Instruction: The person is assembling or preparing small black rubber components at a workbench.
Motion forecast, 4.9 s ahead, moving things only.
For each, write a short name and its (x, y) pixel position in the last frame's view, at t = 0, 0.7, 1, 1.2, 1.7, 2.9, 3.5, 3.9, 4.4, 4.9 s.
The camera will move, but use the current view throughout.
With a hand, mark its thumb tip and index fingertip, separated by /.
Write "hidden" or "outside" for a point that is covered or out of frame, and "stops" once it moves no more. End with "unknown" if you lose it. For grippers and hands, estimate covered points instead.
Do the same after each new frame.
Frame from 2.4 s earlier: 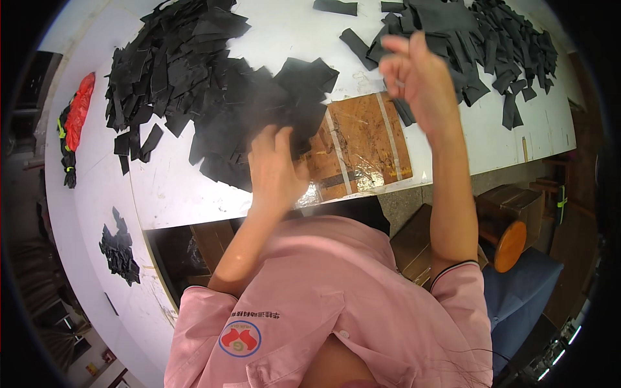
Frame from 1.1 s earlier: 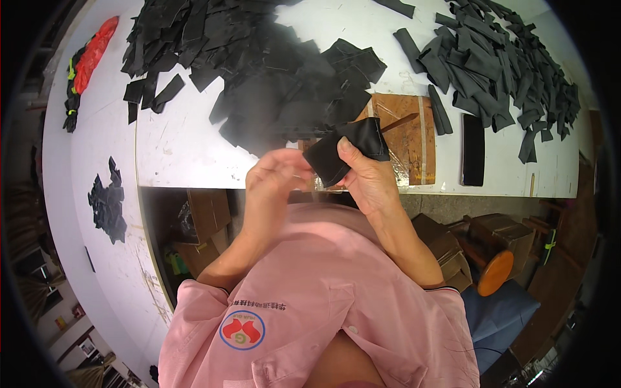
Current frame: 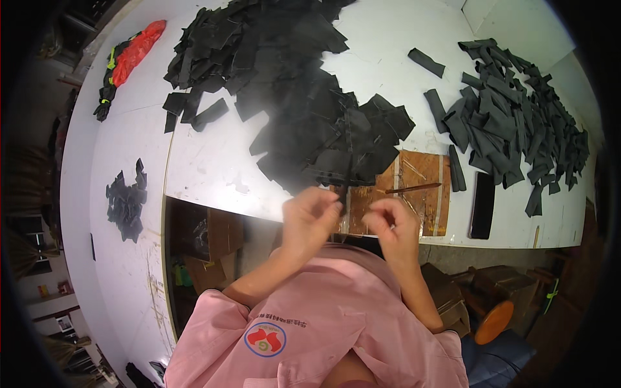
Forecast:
black fabric sleeve: (343, 192) (356, 194) (358, 195) (366, 227) (426, 207) (406, 173) (420, 183) (414, 181) (415, 182) (391, 178)
left hand: (339, 206)/(338, 204) (346, 221)/(349, 202) (347, 201)/(349, 187) (349, 229)/(370, 201) (417, 190)/(430, 184) (396, 176)/(395, 166) (432, 200)/(431, 192) (429, 197)/(431, 181) (425, 190)/(432, 179) (387, 168)/(393, 166)
right hand: (366, 212)/(373, 208) (361, 216)/(362, 219) (365, 200)/(364, 209) (377, 204)/(372, 214) (441, 188)/(440, 194) (418, 175)/(428, 172) (407, 189)/(410, 189) (403, 189)/(404, 181) (406, 190)/(408, 181) (394, 194)/(409, 198)

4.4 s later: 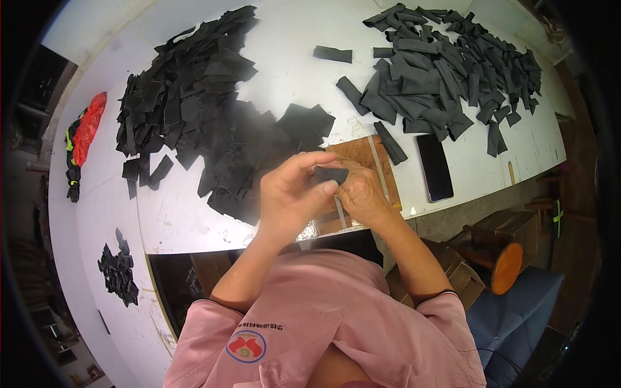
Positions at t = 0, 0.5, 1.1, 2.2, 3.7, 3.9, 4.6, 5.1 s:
black fabric sleeve: (331, 176) (302, 181) hidden hidden hidden hidden hidden hidden
black fabric sleeve: hidden hidden hidden (297, 195) (290, 200) (292, 200) (304, 223) (312, 218)
left hand: (331, 181)/(335, 168) (281, 176)/(289, 172) (290, 132)/(279, 126) (278, 202)/(276, 203) (289, 215)/(289, 213) (283, 214)/(282, 202) (290, 228)/(290, 206) (301, 190)/(303, 189)
right hand: (333, 185)/(332, 176) (320, 193)/(337, 190) (395, 121)/(374, 134) (285, 203)/(293, 195) (297, 222)/(299, 210) (308, 211)/(307, 202) (312, 213)/(312, 223) (327, 200)/(335, 202)

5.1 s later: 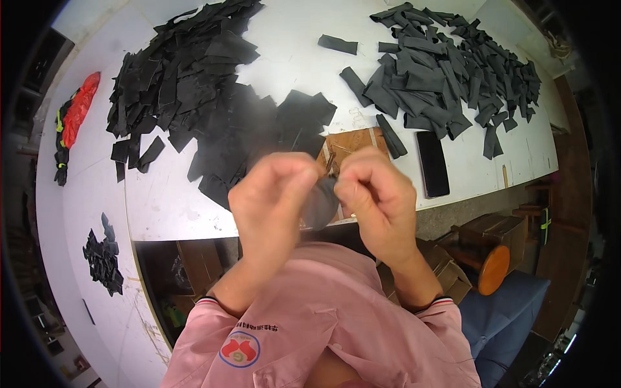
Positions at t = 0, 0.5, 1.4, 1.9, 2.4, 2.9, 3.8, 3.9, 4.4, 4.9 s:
black fabric sleeve: (320, 202) (312, 165) (325, 166) (301, 159) (344, 162) (303, 159) hidden hidden hidden hidden
black fabric sleeve: hidden hidden hidden hidden hidden hidden (289, 181) (291, 204) (312, 226) (310, 229)
left hand: (310, 172)/(312, 171) (299, 142)/(333, 116) (317, 164)/(317, 144) (290, 163)/(293, 156) (353, 172)/(348, 159) (290, 151)/(305, 145) (283, 179)/(277, 168) (288, 204)/(278, 192) (293, 209)/(299, 203) (290, 226)/(294, 217)
right hand: (337, 184)/(345, 186) (333, 136)/(336, 154) (326, 156)/(325, 166) (329, 175)/(346, 169) (334, 175)/(339, 172) (326, 176)/(337, 172) (311, 215)/(320, 202) (301, 215)/(316, 189) (318, 217)/(326, 214) (313, 226)/(330, 221)

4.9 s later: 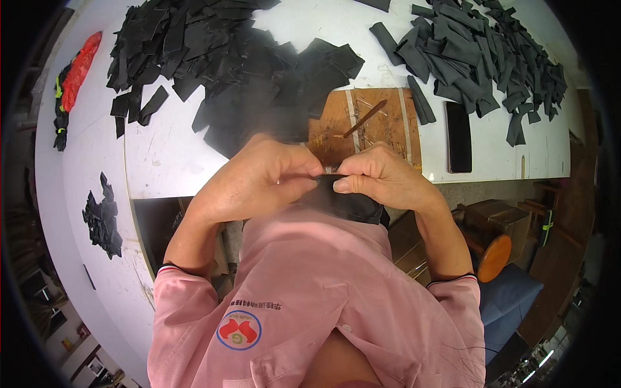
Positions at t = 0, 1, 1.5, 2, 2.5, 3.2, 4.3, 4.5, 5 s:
black fabric sleeve: (332, 192) (331, 148) (323, 156) (338, 178) (361, 157) (362, 120) (357, 119) (349, 116) hidden
left hand: (310, 187)/(315, 177) (315, 175)/(315, 174) (315, 166)/(317, 154) (321, 176)/(334, 149) (354, 144)/(355, 133) (357, 121)/(359, 100) (345, 104)/(360, 96) (338, 104)/(353, 103) (317, 66)/(303, 50)
right hand: (335, 190)/(352, 185) (328, 177)/(336, 166) (331, 165)/(334, 165) (341, 156)/(339, 166) (381, 148)/(387, 149) (361, 106)/(357, 118) (353, 135)/(366, 127) (346, 138)/(362, 133) (457, 96)/(432, 109)

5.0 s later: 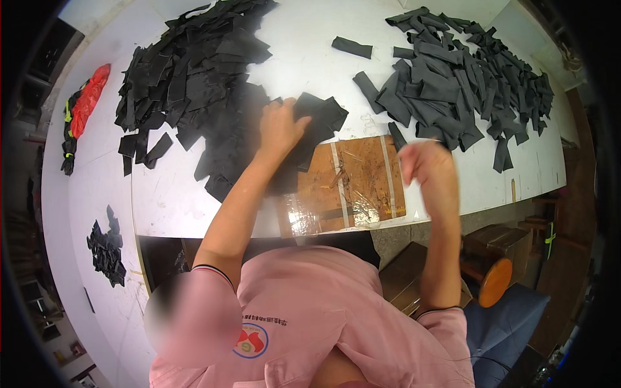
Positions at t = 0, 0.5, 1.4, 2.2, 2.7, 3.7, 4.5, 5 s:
black fabric sleeve: hidden hidden hidden (283, 132) (323, 194) (345, 216) (338, 217) (315, 192)
pile of dark gray fabric tubes: (466, 78) (466, 78) (495, 66) (506, 79) stops
left hand: (307, 118)/(294, 102) (311, 115)/(307, 115) (295, 140)/(294, 136) (262, 130)/(261, 131) (310, 198)/(309, 199) (315, 216)/(319, 207) (318, 212)/(322, 221) (323, 223)/(320, 222)
right hand: (428, 139)/(406, 155) (388, 167)/(389, 165) (475, 78)/(481, 63) (470, 138)/(469, 132) (337, 231)/(349, 180) (341, 224)/(340, 219) (353, 232)/(353, 220) (334, 228)/(339, 220)

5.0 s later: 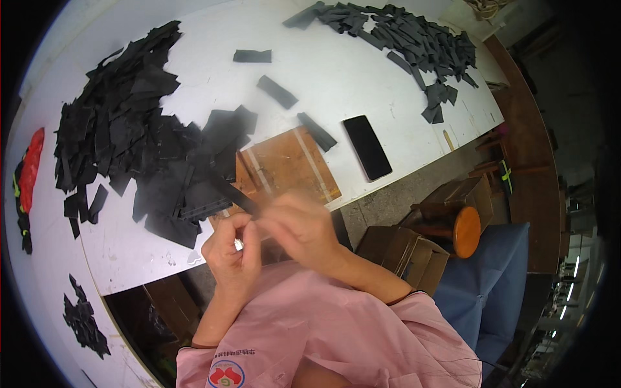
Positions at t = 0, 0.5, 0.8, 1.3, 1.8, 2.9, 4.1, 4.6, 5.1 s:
black fabric sleeve: (236, 196) (250, 203) (250, 193) (255, 212) (255, 201) (263, 204) (250, 237) (243, 169) (257, 180)
left hand: (254, 225)/(252, 224) (247, 215)/(243, 200) (240, 203)/(237, 195) (247, 235)/(249, 183) (237, 202)/(227, 187) (247, 211)/(245, 205) (230, 250)/(239, 219) (222, 169)/(244, 140) (240, 177)/(242, 157)
right hand: (265, 226)/(267, 216) (264, 206)/(263, 205) (260, 205)/(264, 214) (263, 211)/(268, 210) (262, 199)/(268, 202) (261, 226)/(267, 211) (253, 219)/(257, 225) (254, 150)/(258, 165) (251, 167)/(259, 178)

